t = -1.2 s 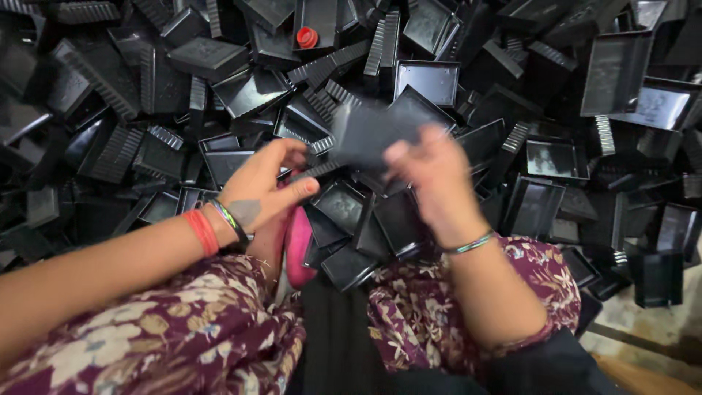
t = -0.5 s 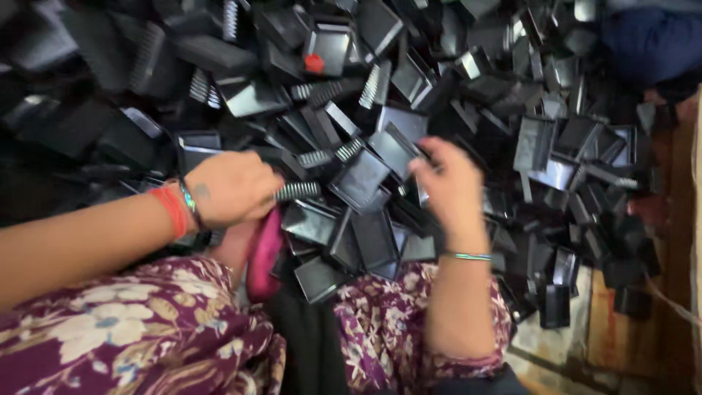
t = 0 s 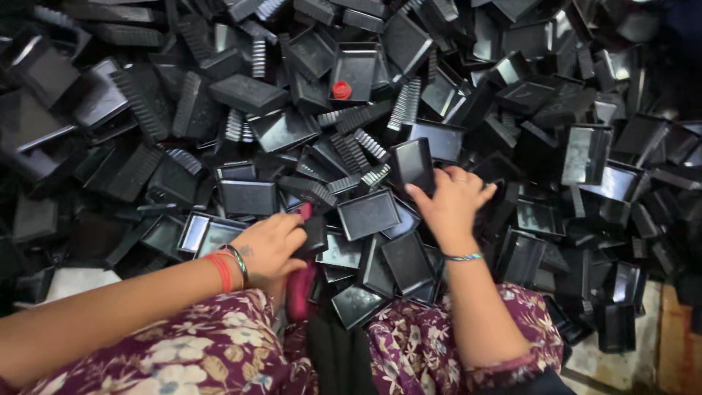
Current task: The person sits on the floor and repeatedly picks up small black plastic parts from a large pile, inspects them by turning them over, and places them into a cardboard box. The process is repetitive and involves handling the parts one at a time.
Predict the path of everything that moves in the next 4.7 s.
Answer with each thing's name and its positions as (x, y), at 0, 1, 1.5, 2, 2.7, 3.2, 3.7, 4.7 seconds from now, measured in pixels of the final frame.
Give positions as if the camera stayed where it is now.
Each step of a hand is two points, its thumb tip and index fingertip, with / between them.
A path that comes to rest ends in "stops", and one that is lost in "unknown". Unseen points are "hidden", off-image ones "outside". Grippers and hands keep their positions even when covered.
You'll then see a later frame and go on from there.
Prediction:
black ribbed plastic case half: (310, 234) (322, 222) (331, 239) (344, 209) (377, 206) (395, 210) (406, 200) outside
black plastic tray lid: (414, 167) (373, 207) (392, 210) (370, 236) (385, 204) (393, 211) (403, 202) outside
left hand: (300, 268)/(302, 237) (321, 221)/(311, 174) (337, 234)/(329, 191) (350, 225)/(347, 181) (379, 219)/(373, 179) (404, 212)/(396, 162) (413, 223)/(409, 162) (336, 225)/(324, 191)
right hand: (412, 187)/(438, 171) (391, 211)/(391, 189) (396, 206)/(410, 196) (375, 255)/(371, 217) (421, 210)/(400, 190) (419, 216)/(410, 193) (434, 217)/(424, 190) outside/(681, 225)

